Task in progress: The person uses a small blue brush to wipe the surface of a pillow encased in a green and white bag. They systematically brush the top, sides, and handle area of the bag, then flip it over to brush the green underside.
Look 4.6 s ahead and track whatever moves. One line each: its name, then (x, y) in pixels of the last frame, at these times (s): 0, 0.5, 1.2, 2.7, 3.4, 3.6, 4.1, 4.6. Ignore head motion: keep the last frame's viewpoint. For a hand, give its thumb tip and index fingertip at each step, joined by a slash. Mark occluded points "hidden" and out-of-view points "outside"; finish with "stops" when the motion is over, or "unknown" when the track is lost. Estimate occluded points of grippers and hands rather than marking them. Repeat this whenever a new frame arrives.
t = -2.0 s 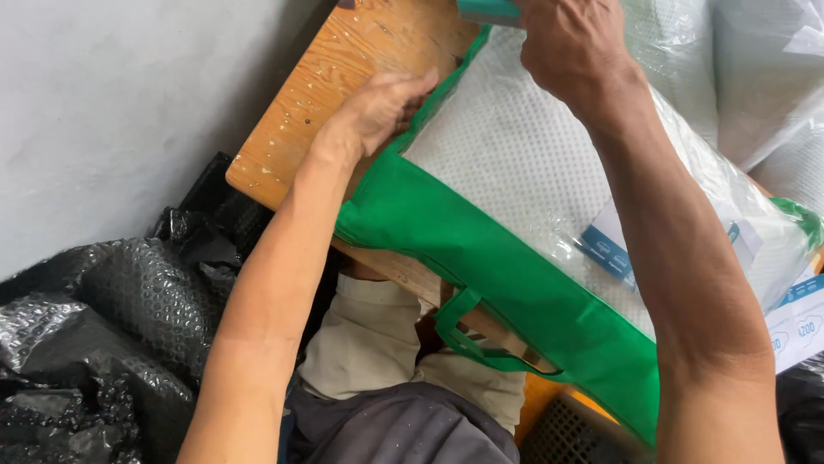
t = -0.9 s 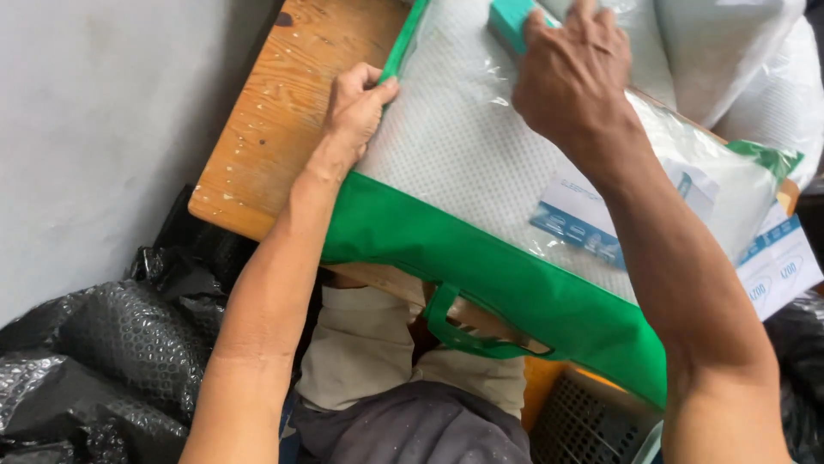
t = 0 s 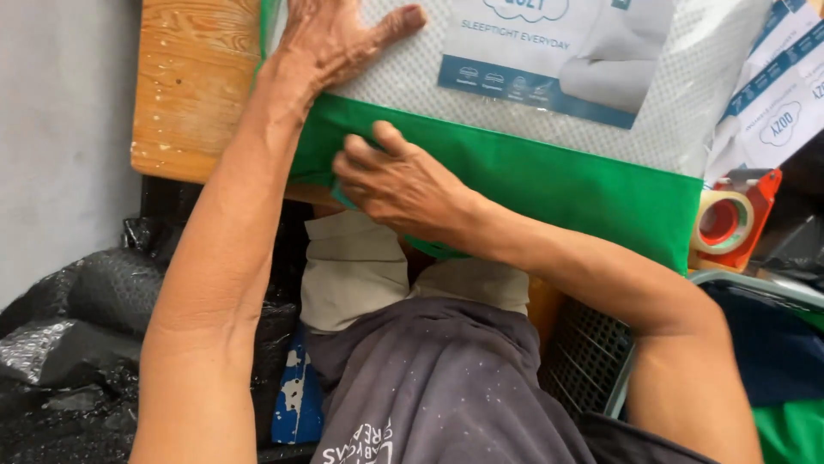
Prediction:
small teal brush: (345, 193) (652, 260) (621, 189) (498, 309) (418, 204) (429, 274) (439, 313) (440, 286)
right hand: (363, 181)/(359, 180) (683, 286)/(652, 255) (624, 220)/(651, 188) (511, 332)/(509, 302) (441, 223)/(422, 201) (449, 287)/(428, 262) (455, 340)/(438, 306) (452, 320)/(441, 285)

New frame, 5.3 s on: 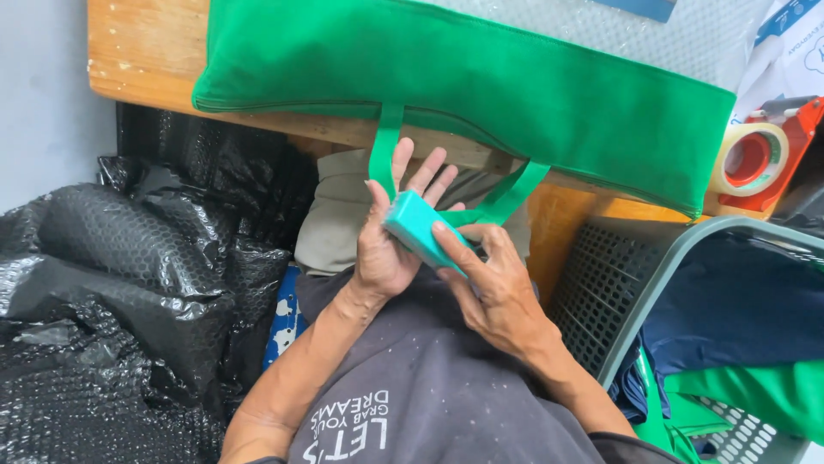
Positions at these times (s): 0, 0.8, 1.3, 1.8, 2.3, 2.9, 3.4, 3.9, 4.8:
small teal brush: (429, 233) (508, 228) (463, 234) (487, 229) (513, 215) (505, 236) (666, 142) (492, 116) outside
left hand: (370, 181)/(406, 141) (405, 226)/(410, 216) (391, 194)/(408, 162) (400, 200)/(431, 184) (411, 203)/(441, 192) (413, 212)/(429, 213) (453, 140)/(413, 56) (521, 17)/outside outside
right hand: (444, 271)/(438, 229) (511, 268)/(537, 220) (468, 268)/(474, 229) (487, 262)/(493, 226) (511, 246)/(516, 212) (526, 258)/(514, 228) (631, 183)/(717, 155) (481, 138)/(524, 122) (708, 57)/outside

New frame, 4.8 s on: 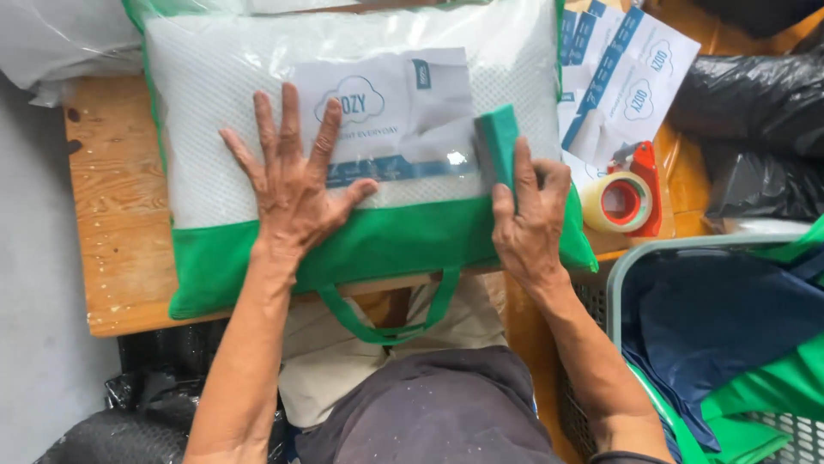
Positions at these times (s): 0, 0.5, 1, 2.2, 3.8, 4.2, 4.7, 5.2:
small teal brush: (500, 152) (384, 10) hidden hidden hidden (624, 163) (393, 227) (613, 204)
pillow in green and clear bag: (364, 148) (364, 148) (364, 148) (364, 148) (328, 75) (369, 160) (355, 163) (355, 163)
left hand: (379, 190)/(333, 107) (384, 226)/(330, 163) (382, 232)/(330, 164) (381, 215)/(330, 146) outside (156, 278)/(171, 226) (360, 260)/(305, 175) (356, 242)/(307, 169)
right hand: (504, 186)/(525, 142) (373, 13)/(415, 34) outside/(519, 10) unknown

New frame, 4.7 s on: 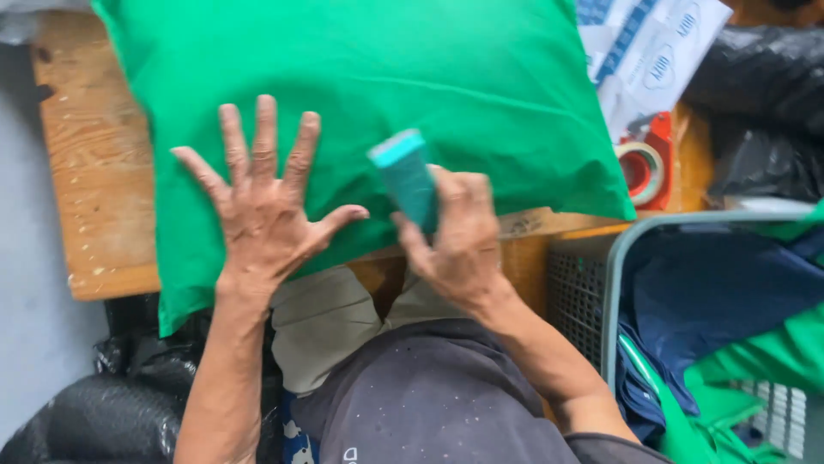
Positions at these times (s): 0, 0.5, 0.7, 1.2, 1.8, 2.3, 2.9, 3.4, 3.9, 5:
small teal brush: (408, 180) (640, 166) (491, 200) (607, 205) (431, 164) (577, 111) (344, 123) (582, 50) outside outside
left hand: (370, 216)/(311, 118) (364, 197)/(312, 113) (360, 192)/(310, 105) (362, 198)/(306, 114) (401, 195)/(309, 66) (404, 220)/(329, 103) (381, 189)/(317, 114) (403, 198)/(338, 111) (408, 150)/(309, 27) (413, 163)/(299, 47)
right hand: (404, 210)/(443, 163) (605, 182)/(674, 155) (468, 221)/(500, 211) (577, 217)/(657, 193) (430, 200)/(449, 169) (550, 136)/(583, 80) (355, 146)/(332, 108) (577, 58)/(609, 22) (486, 30)/outside outside

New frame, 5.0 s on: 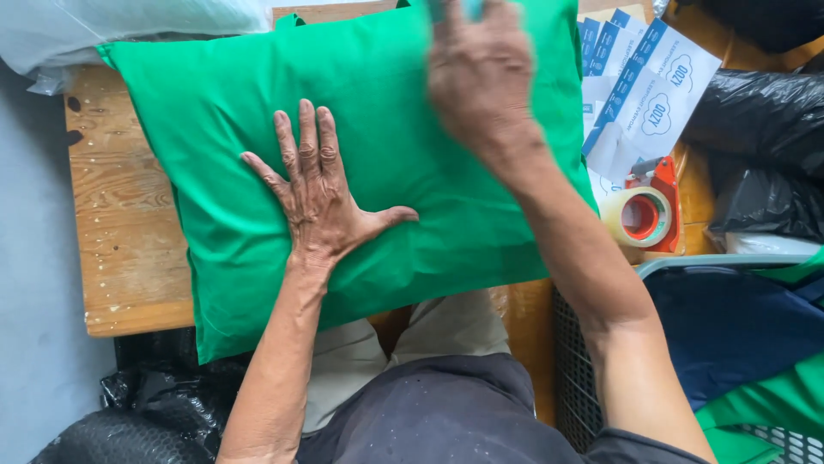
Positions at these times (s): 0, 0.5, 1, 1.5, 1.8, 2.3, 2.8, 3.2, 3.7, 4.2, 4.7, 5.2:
small teal brush: (453, 10) (553, 7) outside (467, 10) (510, 17) (583, 30) (571, 95) (576, 115) (606, 129) (588, 298) (443, 201) (593, 238)
left hand: (425, 215)/(322, 111) (424, 216)/(324, 114) (421, 218)/(321, 119) (424, 216)/(323, 114) (422, 214)/(325, 112) (418, 209)/(325, 108) (420, 207)/(329, 106) (419, 206)/(328, 101) (418, 206)/(326, 103) (416, 202)/(328, 104) (378, 169)/(344, 101) (406, 193)/(344, 99)
right hand: (441, 32)/outside (541, 16)/outside (405, 38)/(387, 4) outside outside (577, 41)/outside (570, 110)/(587, 73) (572, 128)/(591, 89) (592, 144)/(617, 104) (590, 303)/(593, 271) (435, 225)/(479, 193) (556, 244)/(602, 233)

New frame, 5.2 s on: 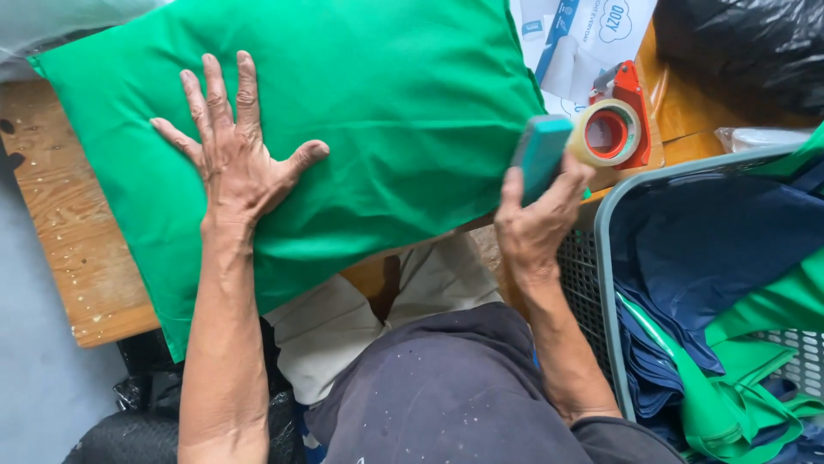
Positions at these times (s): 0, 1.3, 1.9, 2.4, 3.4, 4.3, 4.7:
small teal brush: (539, 157) (564, 159) (549, 161) (512, 64) (559, 168) outside outside
pillow in green and clear bag: (303, 129) (303, 129) (303, 129) (303, 129) (303, 129) (303, 129) (291, 143)
left hand: (328, 144)/(243, 56) (367, 239)/(363, 251) (473, 138)/(439, 26) (467, 147)/(425, 36) (466, 143)/(424, 35) (464, 137)/(420, 28) outside
right hand: (503, 172)/(549, 150) (536, 178)/(579, 155) (535, 182)/(563, 141) (514, 89)/(537, 36) (545, 194)/(547, 150) (503, 12)/outside outside

